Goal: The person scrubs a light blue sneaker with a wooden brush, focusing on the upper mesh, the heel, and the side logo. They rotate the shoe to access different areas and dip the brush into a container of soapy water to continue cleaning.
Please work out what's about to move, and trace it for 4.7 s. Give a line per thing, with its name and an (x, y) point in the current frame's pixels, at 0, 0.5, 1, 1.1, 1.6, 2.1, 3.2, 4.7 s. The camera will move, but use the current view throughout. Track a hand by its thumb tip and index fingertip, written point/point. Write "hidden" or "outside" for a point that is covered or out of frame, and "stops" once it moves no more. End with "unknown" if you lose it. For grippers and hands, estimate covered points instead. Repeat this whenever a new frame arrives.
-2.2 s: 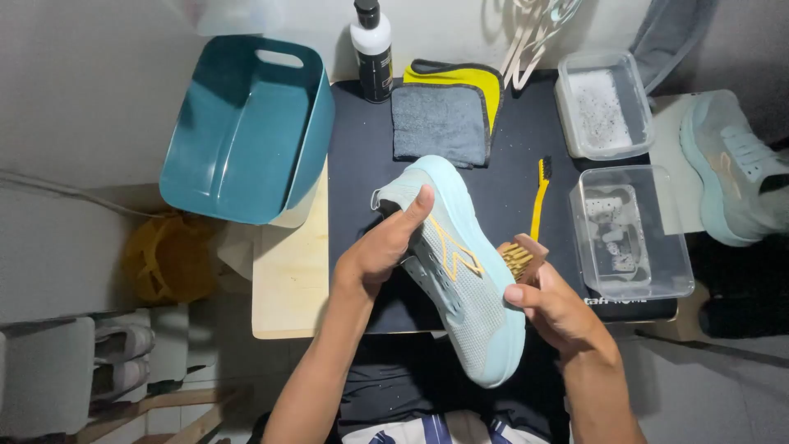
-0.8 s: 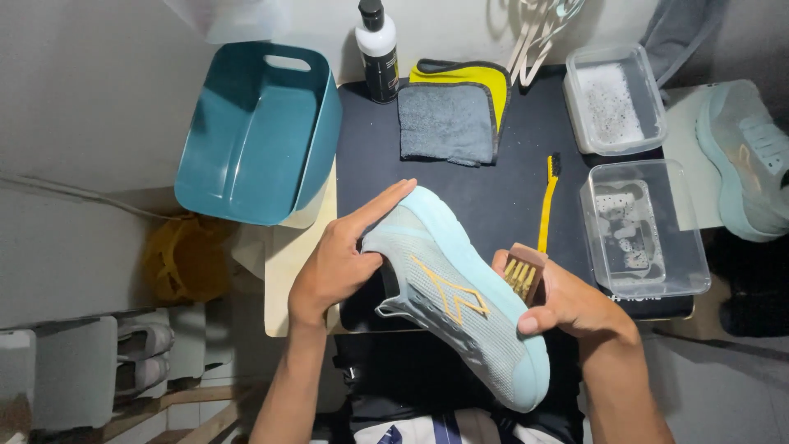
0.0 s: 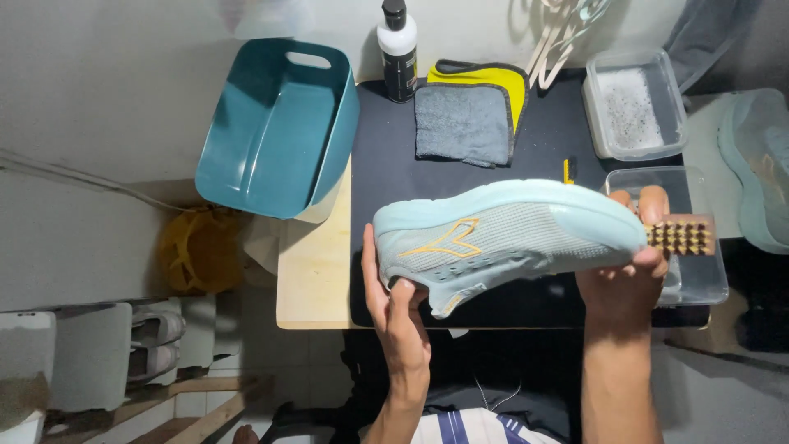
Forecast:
light blue unlaced sneaker: (499, 241) (429, 230) (449, 223) (443, 232) (469, 218) (462, 233) (455, 231) (454, 260)
wooden scrub brush: (681, 236) (595, 211) (539, 264) (559, 252) (598, 319) (517, 360) (693, 111) (483, 181)
left hand: (406, 282)/(368, 228) (376, 315)/(352, 283) (411, 320)/(383, 293) (360, 298)/(353, 270) (318, 217)/(357, 198) (427, 206)/(424, 209) (418, 162)/(415, 180) (439, 153)/(408, 197)
right hand: (636, 248)/(645, 221) (556, 195)/(574, 208) (504, 280)/(526, 264) (544, 248)/(537, 249) (547, 305)/(579, 304) (474, 325)/(507, 351) (697, 101)/(702, 93) (490, 203)/(476, 155)

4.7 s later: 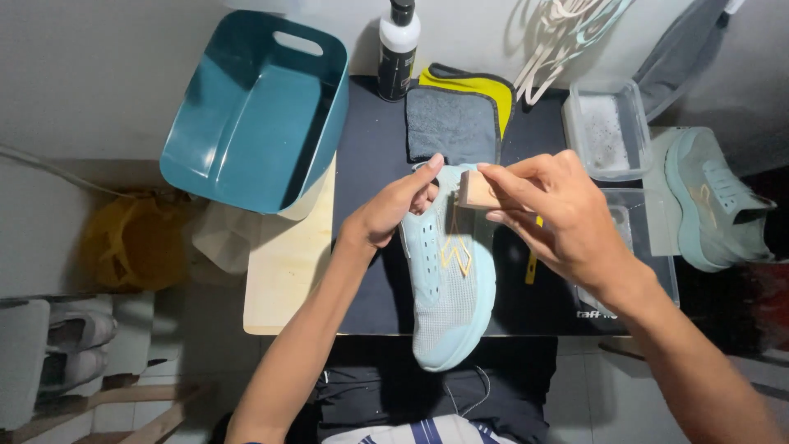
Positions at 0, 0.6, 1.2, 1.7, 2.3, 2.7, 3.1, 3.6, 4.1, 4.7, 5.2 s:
light blue unlaced sneaker: (449, 269) (439, 284) (450, 277) (446, 281) (448, 283) (447, 283) (447, 283) (447, 287) (449, 284) (452, 290) (453, 289)
wooden scrub brush: (488, 192) (469, 240) (424, 337) (424, 357) (443, 351) (426, 381) (434, 371) (459, 322) (436, 329) (503, 197) (466, 243)
left hand: (441, 160)/(404, 202) (456, 171)/(439, 218) (463, 173)/(446, 213) (456, 171)/(464, 224) (459, 173)/(437, 213) (464, 178)/(445, 223) (470, 188)/(451, 223) (449, 174)/(452, 216) (439, 163)/(474, 219) (449, 162)/(481, 237) (437, 150)/(473, 231)
right hand: (492, 215)/(484, 166) (474, 254)/(465, 220) (442, 344)/(418, 313) (436, 356)/(412, 328) (456, 366)/(435, 325) (435, 399)/(418, 357) (437, 390)/(429, 349) (470, 334)/(458, 300) (444, 335)/(429, 305) (505, 213)/(510, 179) (467, 266)/(468, 228)

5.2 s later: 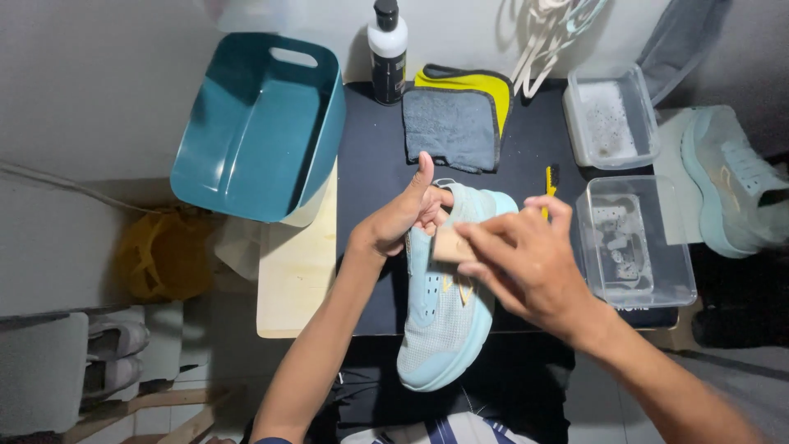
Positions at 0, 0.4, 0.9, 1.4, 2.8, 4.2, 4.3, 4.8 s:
light blue unlaced sneaker: (451, 289) (456, 291) (456, 285) (456, 277) (510, 201) (506, 327) (483, 318) (467, 284)
wooden scrub brush: (460, 243) (461, 235) (466, 272) (473, 284) (582, 244) (611, 293) (633, 266) (614, 111)
left hand: (426, 154)/(469, 231) (427, 159)/(461, 230) (430, 164)/(432, 219) (448, 162)/(426, 202) (540, 312)/(477, 307) (562, 296)/(548, 300) (546, 281)/(530, 293) (513, 245)/(507, 256)
right hand: (462, 266)/(461, 228) (461, 254)/(463, 220) (476, 287)/(460, 254) (477, 303)/(475, 266) (571, 282)/(625, 232) (650, 316)/(619, 266) (653, 272)/(643, 225) (605, 120)/(628, 96)

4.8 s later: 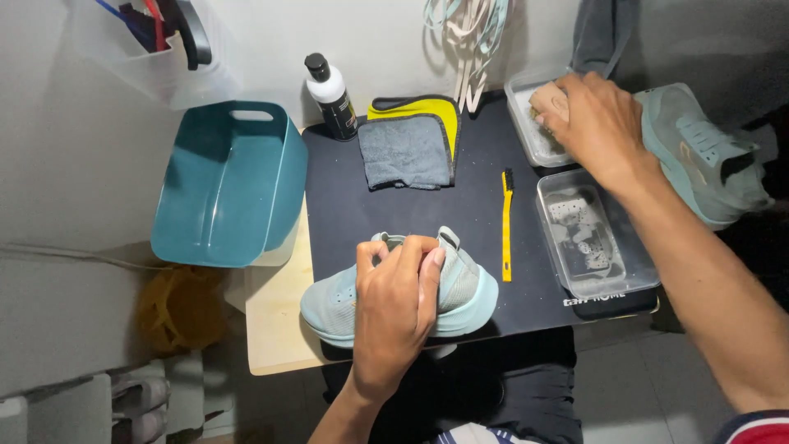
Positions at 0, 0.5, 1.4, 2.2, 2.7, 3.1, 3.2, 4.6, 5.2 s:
light blue unlaced sneaker: (402, 294) (394, 291) (398, 307) (406, 313) (403, 307) (399, 290) (401, 286) (407, 300) (408, 309)
wooden scrub brush: (551, 106) (522, 144) (504, 268) (508, 263) (485, 282) (476, 290) (495, 266) (496, 242) (489, 282)
left hand: (437, 252)/(440, 261) (420, 254)/(427, 263) (455, 278)/(458, 281) (463, 289)/(463, 289) (444, 276)/(461, 274) (448, 260)/(465, 245) (451, 260)/(465, 237) (452, 322)/(459, 269) (415, 346)/(427, 288)
right hand: (544, 116)/(561, 90) (538, 158)/(534, 118) (523, 281)/(508, 255) (521, 270)/(511, 236) (510, 295)/(494, 270) (466, 317)/(455, 306) (493, 290)/(483, 268) (512, 251)/(501, 229) (505, 294)/(497, 260)

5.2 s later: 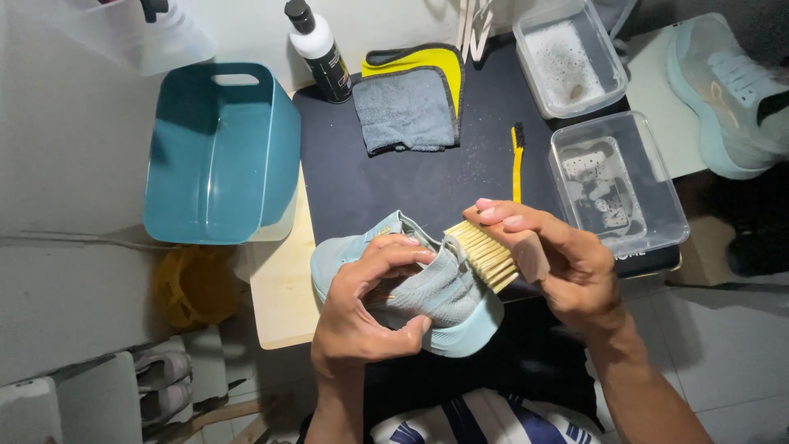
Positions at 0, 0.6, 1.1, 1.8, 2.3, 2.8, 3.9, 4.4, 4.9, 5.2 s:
light blue unlaced sneaker: (413, 284) (370, 324) (401, 251) (382, 253) (379, 257) (383, 259) (402, 257) (399, 250) (388, 257) (403, 268)
wooden scrub brush: (498, 252) (440, 304) (481, 256) (426, 295) (415, 298) (460, 233) (492, 260) (465, 290) (460, 291) (479, 305)
left hand: (422, 321)/(432, 261) (447, 359)/(410, 354) (446, 323)/(408, 324) (383, 321)/(373, 314) (377, 328)/(362, 338) (397, 339)/(374, 338) (346, 319)/(376, 302) (383, 317)/(359, 313) (344, 331)/(322, 297) (319, 269)/(318, 256)
right hand: (516, 263)/(507, 228) (467, 317)/(442, 294) (496, 276)/(489, 247) (429, 329)/(430, 304) (426, 308)/(410, 312) (464, 249)/(469, 211) (498, 271)/(504, 232) (470, 300)/(473, 261) (471, 300)/(469, 261) (496, 318)/(488, 275)

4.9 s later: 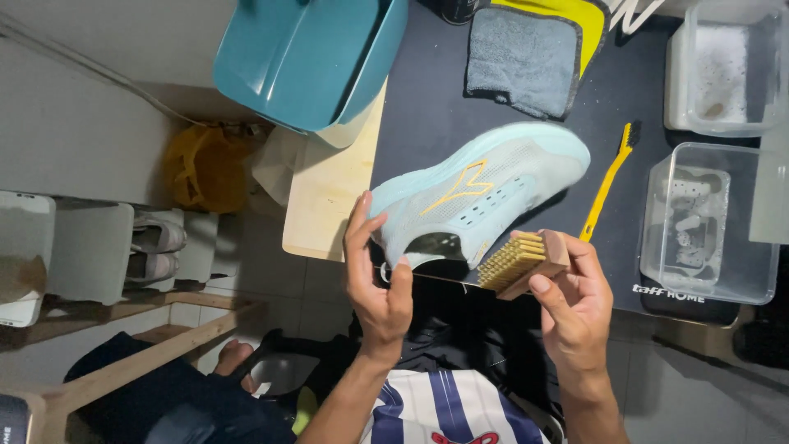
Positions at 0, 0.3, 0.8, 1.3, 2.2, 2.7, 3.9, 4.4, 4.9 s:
light blue unlaced sneaker: (475, 200) (482, 218) (504, 232) (514, 232) (491, 246) (483, 247) (536, 199) (556, 206) (537, 206)
wooden scrub brush: (524, 264) (540, 285) (605, 305) (559, 250) (556, 225) (554, 216) (733, 229) (704, 232) (759, 246)
left hand: (399, 258)/(387, 215) (392, 186)/(398, 172) (504, 128)/(521, 127) (563, 247)/(542, 204) (516, 243)/(552, 196) (508, 236)/(531, 188) (541, 156)/(529, 88) (545, 165)/(551, 140) (543, 166)/(515, 166)
right hand: (537, 276)/(543, 238) (558, 304)/(558, 259) (638, 312)/(625, 265) (575, 253)/(567, 216) (559, 212)/(588, 185) (554, 208)/(587, 173) (730, 228)/(782, 199) (697, 226)/(738, 208) (764, 237)/outside

